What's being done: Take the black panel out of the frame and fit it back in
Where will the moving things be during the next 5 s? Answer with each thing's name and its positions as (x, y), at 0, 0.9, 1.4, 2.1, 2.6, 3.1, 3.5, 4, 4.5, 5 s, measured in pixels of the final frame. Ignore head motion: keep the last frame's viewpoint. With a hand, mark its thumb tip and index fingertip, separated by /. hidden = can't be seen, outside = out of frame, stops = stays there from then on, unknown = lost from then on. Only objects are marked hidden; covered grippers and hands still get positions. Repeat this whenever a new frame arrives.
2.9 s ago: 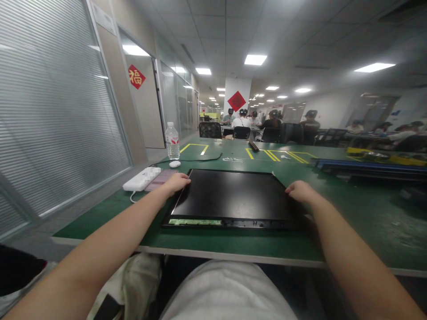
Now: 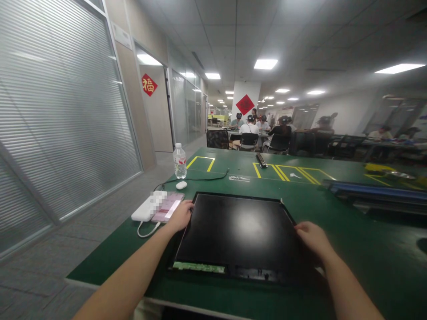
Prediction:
black flat display panel: (236, 231) (236, 220) (236, 220) (238, 222) (236, 222) (234, 222) (235, 226) stops
left hand: (188, 212)/(197, 209) (201, 203)/(200, 196) (198, 205)/(200, 195) (200, 208)/(200, 198) (199, 206)/(197, 200) (199, 208)/(198, 206) (198, 212)/(197, 213) (198, 213)/(197, 216) (197, 213)/(195, 217) (196, 213)/(197, 204)

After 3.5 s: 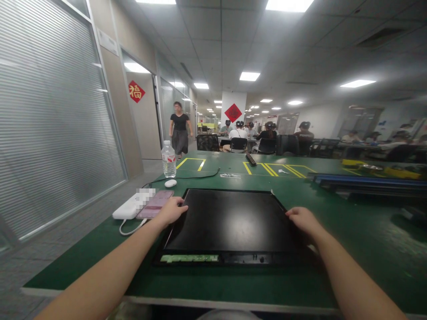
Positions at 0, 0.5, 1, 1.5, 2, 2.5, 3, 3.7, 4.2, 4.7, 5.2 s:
left hand: (189, 207)/(188, 208) (189, 208)/(187, 211) (188, 208)/(185, 212) (186, 209)/(188, 201) (184, 209)/(187, 205) (178, 212)/(188, 205) (193, 222)/(195, 205) (183, 249)/(202, 215) (184, 243)/(206, 217) (189, 239)/(203, 214) (186, 211)/(190, 210)

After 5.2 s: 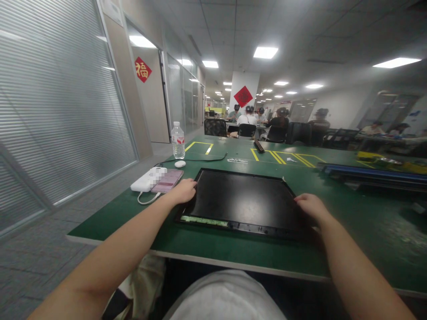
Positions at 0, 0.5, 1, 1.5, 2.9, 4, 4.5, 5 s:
black flat display panel: (240, 196) (241, 196) (240, 196) (240, 194) (240, 192) (264, 181) (300, 183) (308, 187)
left hand: (194, 189)/(199, 189) (194, 189)/(199, 186) (193, 187)/(200, 181) (193, 185)/(201, 175) (204, 182)/(204, 174) (200, 177)/(203, 175) (195, 188)/(199, 183) (190, 188)/(199, 184)
right hand: (298, 205)/(293, 203) (300, 206)/(292, 202) (299, 204)/(292, 202) (299, 204)/(292, 202) (297, 203)/(292, 200) (318, 188)/(320, 185) (334, 190)/(345, 192) (336, 193)/(352, 193)

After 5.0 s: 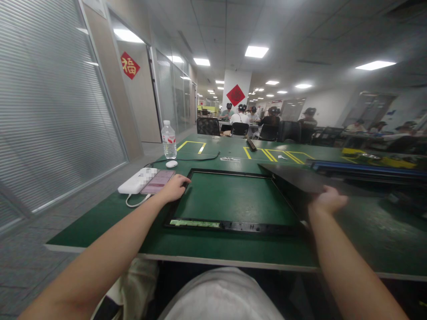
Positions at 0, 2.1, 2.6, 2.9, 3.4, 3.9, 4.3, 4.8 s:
black flat display panel: (297, 183) (266, 176) (254, 180) (245, 180) (227, 182) (226, 184) (228, 187) (230, 188)
left hand: (182, 189)/(191, 184) (188, 183)/(194, 175) (192, 178)/(193, 173) (191, 178)/(195, 173) (184, 173)/(189, 166) unknown
right hand: (322, 188)/(335, 187) (311, 182)/(312, 178) (305, 183)/(308, 180) (295, 184)/(295, 181) (285, 189)/(281, 189) (288, 187)/(284, 186) (290, 188)/(286, 187) (290, 188)/(288, 188)

